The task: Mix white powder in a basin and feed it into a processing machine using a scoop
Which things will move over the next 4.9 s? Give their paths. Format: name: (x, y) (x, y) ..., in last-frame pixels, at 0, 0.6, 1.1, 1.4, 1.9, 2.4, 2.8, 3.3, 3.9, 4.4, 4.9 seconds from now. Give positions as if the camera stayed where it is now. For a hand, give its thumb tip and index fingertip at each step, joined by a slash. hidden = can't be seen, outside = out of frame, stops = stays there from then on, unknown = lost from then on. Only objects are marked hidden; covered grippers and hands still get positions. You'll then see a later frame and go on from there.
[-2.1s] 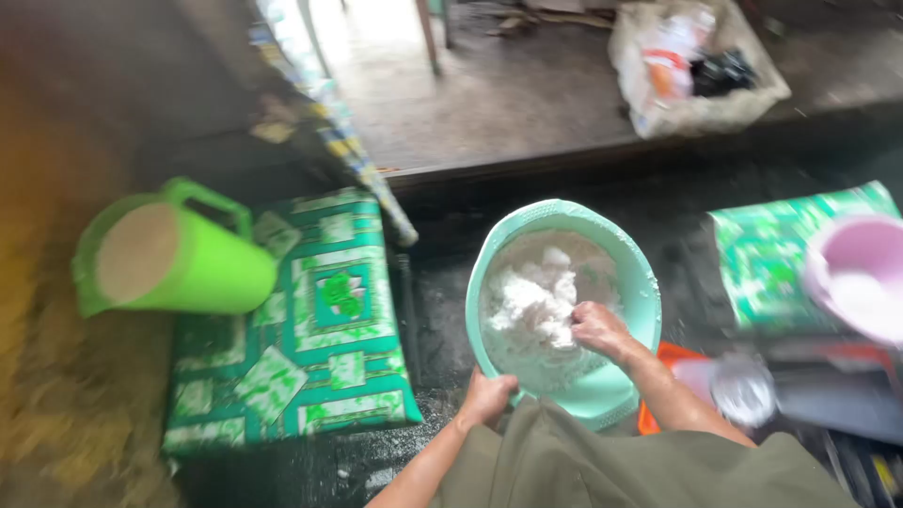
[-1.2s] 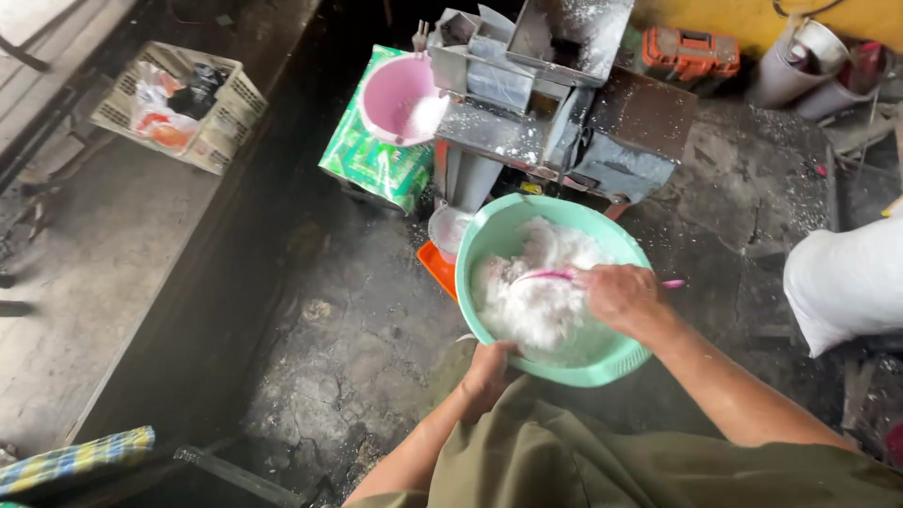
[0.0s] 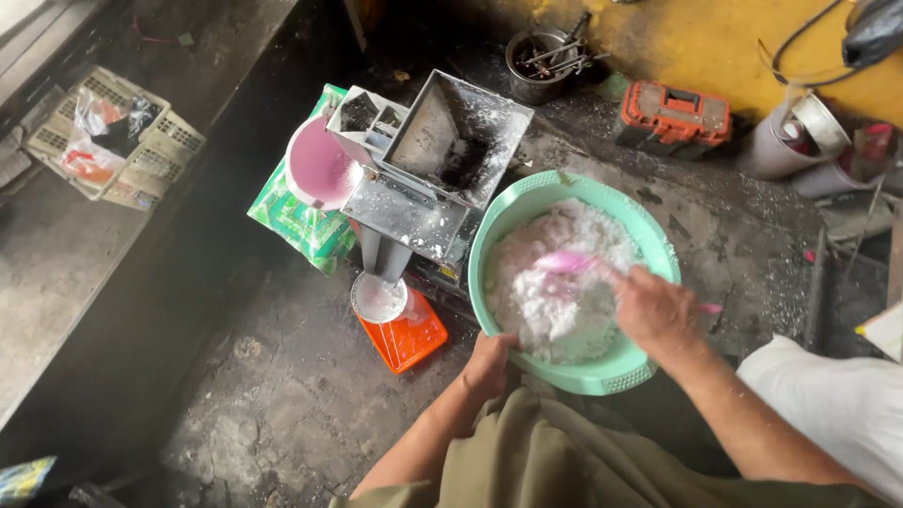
mint green plastic basin: (573, 282) (573, 235) (577, 225) (579, 228) (583, 221) (578, 231) (578, 219) (585, 220) (582, 217) (577, 214) (574, 215)
pink plastic scoop: (610, 274) (591, 245) (584, 155) (500, 111) (573, 226) (591, 200) (528, 106) (532, 220) (560, 205) (582, 226) (589, 185)
left hand: (523, 348)/(515, 327) (511, 277)/(497, 271) (510, 265)/(496, 256) (510, 260)/(459, 260) (528, 266)/(503, 260) (552, 297)/(509, 286) (540, 289)/(497, 263) (551, 274)/(510, 273) (542, 276)/(504, 270) stops
right hand: (614, 286)/(620, 290) (604, 253)/(613, 260) (608, 163)/(603, 173) (526, 117)/(482, 104) (581, 226)/(573, 224) (605, 206)/(599, 209) (537, 114)/(545, 116) (542, 207)/(533, 209) (576, 207)/(572, 207) (581, 231)/(581, 228) (595, 186)/(592, 198)

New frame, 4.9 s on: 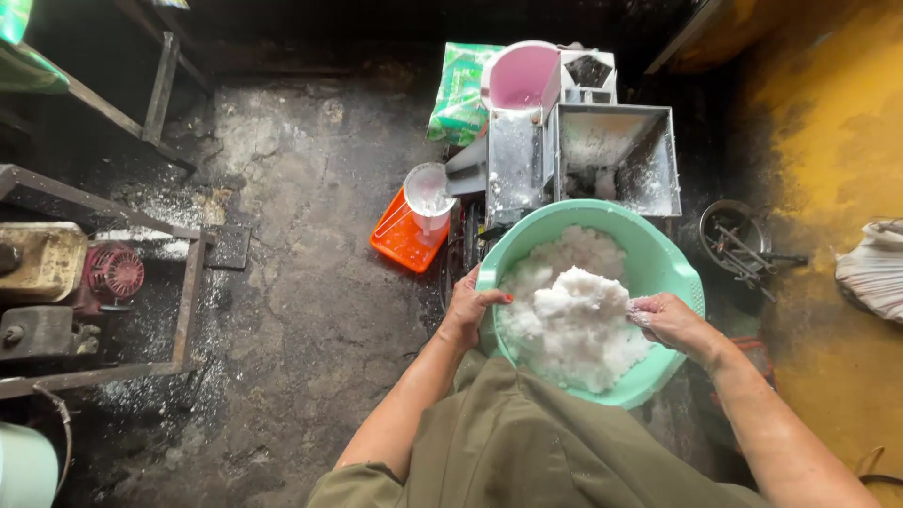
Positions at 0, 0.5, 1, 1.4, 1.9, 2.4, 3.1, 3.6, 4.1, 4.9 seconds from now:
pink plastic scoop: (625, 309) (649, 183) (609, 348) (588, 326) (657, 242) (654, 220) (624, 325) (604, 324) (653, 177) (562, 340)
left hand: (514, 302)/(504, 270) (514, 300)/(506, 278) (518, 296)/(509, 269) (522, 297)/(507, 270) (515, 285)/(509, 264) (509, 300)/(505, 277) (533, 290)/(520, 270) (510, 294)/(499, 274) (510, 293)/(503, 272) (540, 302)/(523, 278)
right hand: (628, 315)/(615, 318) (669, 218)/(643, 173) (602, 346)/(625, 355) (589, 336)/(583, 334) (661, 264)/(651, 270) (653, 224)/(642, 195) (632, 339)/(616, 332) (606, 329)/(594, 320) (665, 221)/(653, 172) (557, 342)/(558, 349)

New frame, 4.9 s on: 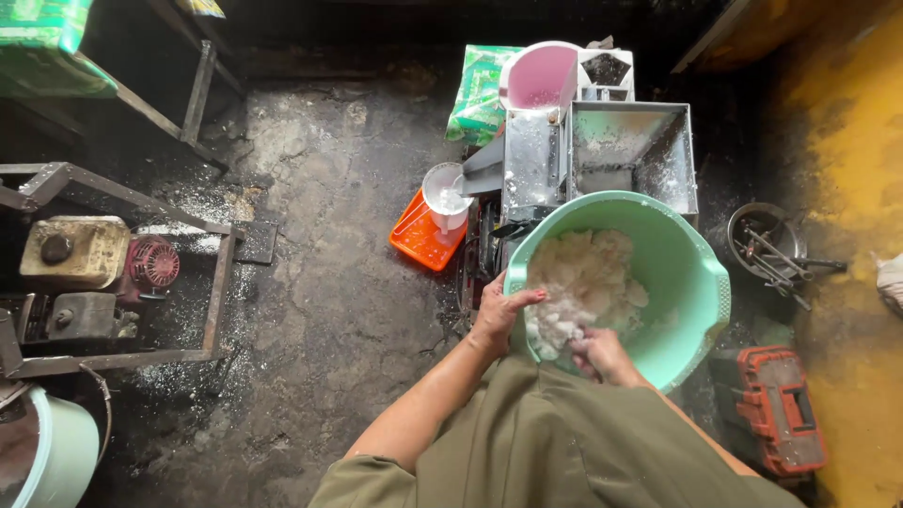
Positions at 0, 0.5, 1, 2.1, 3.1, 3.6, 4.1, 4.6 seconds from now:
mint green plastic basin: (617, 294) (606, 302) (600, 304) (611, 296) (601, 304) (588, 301) (589, 296) (605, 307)
pink plastic scoop: (577, 339) (634, 323) (661, 164) (593, 329) (658, 164) (645, 154) (656, 214) (663, 245)
left hand: (552, 296)/(535, 273) (526, 277)/(516, 259) (526, 277)/(516, 257) (542, 294)/(529, 273) (518, 291)/(513, 271) (502, 309)/(494, 290) (502, 298)/(498, 269) (522, 296)/(519, 268)
right hand: (571, 340)/(573, 347) (634, 337)/(625, 319) (667, 202)/(658, 163) (593, 337)/(590, 340) (680, 200)/(656, 156) (661, 169)/(651, 163) (658, 216)/(659, 207) (678, 260)/(654, 232)

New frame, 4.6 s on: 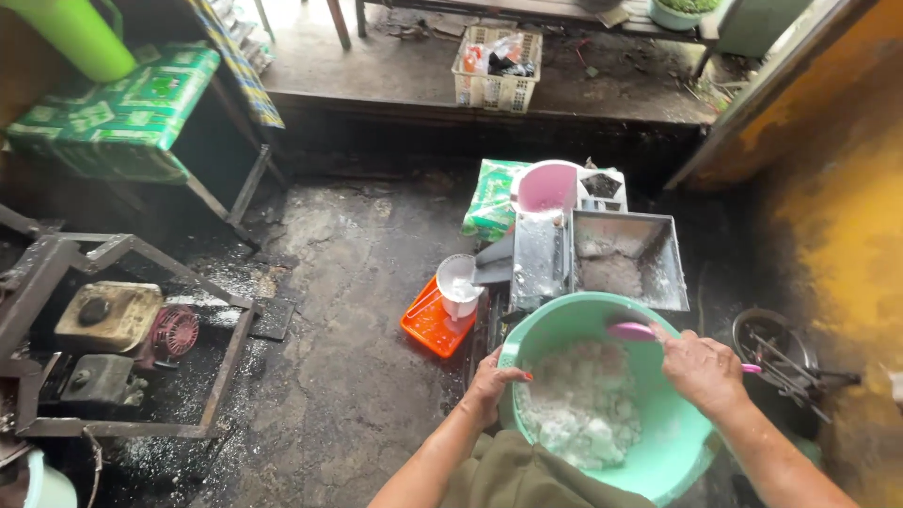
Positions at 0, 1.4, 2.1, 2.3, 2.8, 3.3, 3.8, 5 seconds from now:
mint green plastic basin: (610, 395) (601, 391) (575, 383) (575, 381) (583, 385) (594, 385) (597, 382) (604, 381)
pink plastic scoop: (662, 339) (650, 270) (635, 261) (640, 281) (644, 249) (656, 290) (661, 276) (630, 245)
left hand: (529, 379)/(526, 352) (530, 386)/(524, 363) (492, 403)/(488, 376) (492, 406)/(489, 377) (496, 407)/(496, 386) (518, 413)/(509, 386) (515, 388)/(513, 352) (529, 377)/(526, 354)
right hand: (677, 353)/(653, 326) (663, 310)/(652, 287) (637, 263)/(654, 272) (648, 289)/(644, 289) (645, 259)/(662, 262) (663, 280)/(666, 296) (667, 271)/(672, 282) (643, 252)/(634, 253)

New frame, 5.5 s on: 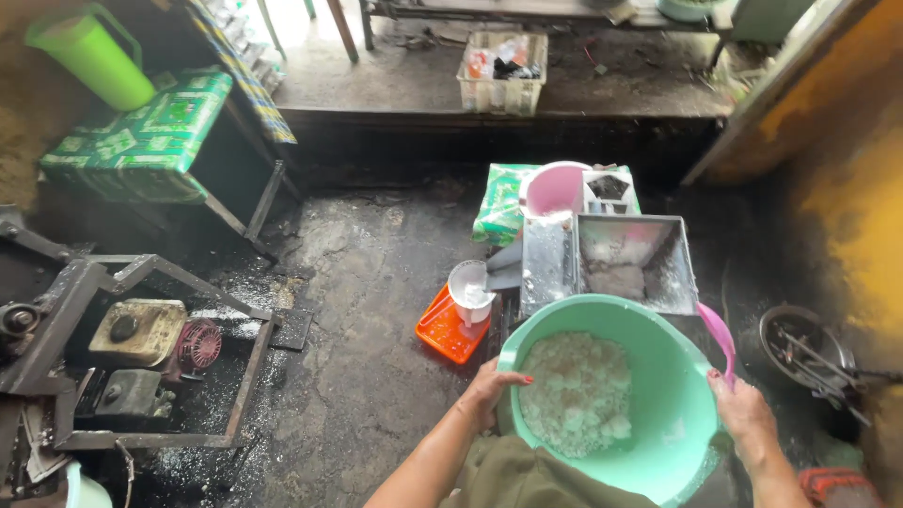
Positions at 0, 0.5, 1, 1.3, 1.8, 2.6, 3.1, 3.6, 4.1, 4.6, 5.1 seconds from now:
mint green plastic basin: (610, 398) (644, 203) (626, 200) (646, 203) (648, 208) (650, 209) (681, 207) (704, 212) (555, 188) (423, 297) (388, 340)
pink plastic scoop: (725, 353) (792, 252) (619, 195) (691, 191) (681, 242) (621, 255) (751, 249) (709, 277) (671, 302) (632, 293) (631, 276)
left hand: (531, 383)/(526, 363) (562, 252)/(557, 230) (556, 241)/(552, 214) (572, 259)/(564, 207) (578, 278)/(580, 228) (581, 278)/(590, 240) (592, 268)/(622, 238) (609, 264)/(646, 243) (518, 266)/(503, 243) (423, 363)/(413, 360) (391, 408)/(375, 399)
right hand: (712, 371)/(715, 380) (780, 265)/(771, 245) (620, 213)/(623, 199) (696, 205)/(689, 175) (692, 252)/(676, 242) (645, 256)/(643, 261) (715, 232)/(722, 238) (668, 239)/(675, 243) (682, 303)/(689, 317) (653, 297)/(621, 294) (636, 279)/(636, 280)

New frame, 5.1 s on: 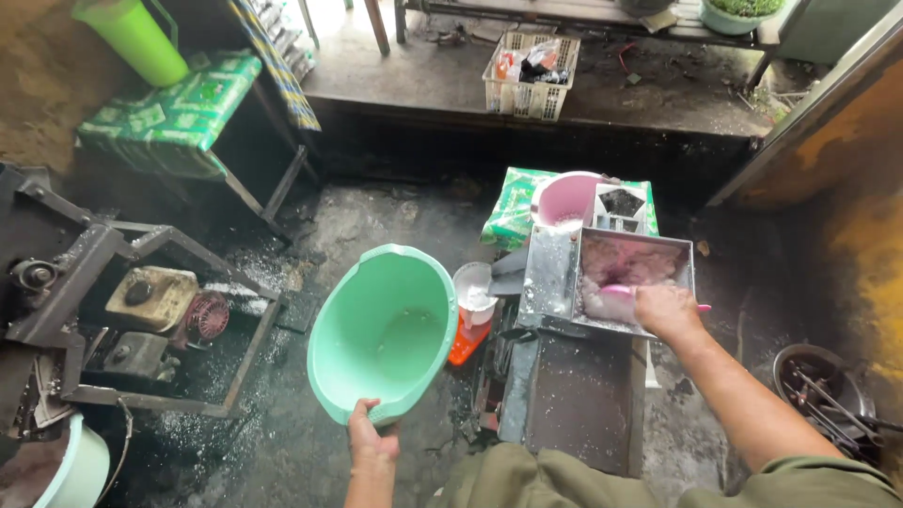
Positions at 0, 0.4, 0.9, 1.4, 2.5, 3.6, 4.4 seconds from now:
mint green plastic basin: (384, 334) (354, 347) (351, 344) (347, 365) (357, 355) (355, 357) (347, 362)
pink plastic scoop: (638, 296) (652, 298) (630, 295) (652, 295) (669, 319) (681, 283) (661, 292)
left hand: (378, 402)/(364, 392) (346, 417)/(337, 408) (343, 410)/(333, 403) (343, 428)/(331, 423) (350, 424)/(331, 420) (347, 422)/(330, 436) (341, 430)/(327, 426)
right hand: (643, 300)/(643, 301) (621, 291)/(657, 305) (619, 288)/(636, 307) (650, 292)/(653, 298) (686, 331)/(662, 316) (685, 300)/(682, 300) (667, 297)/(655, 301)

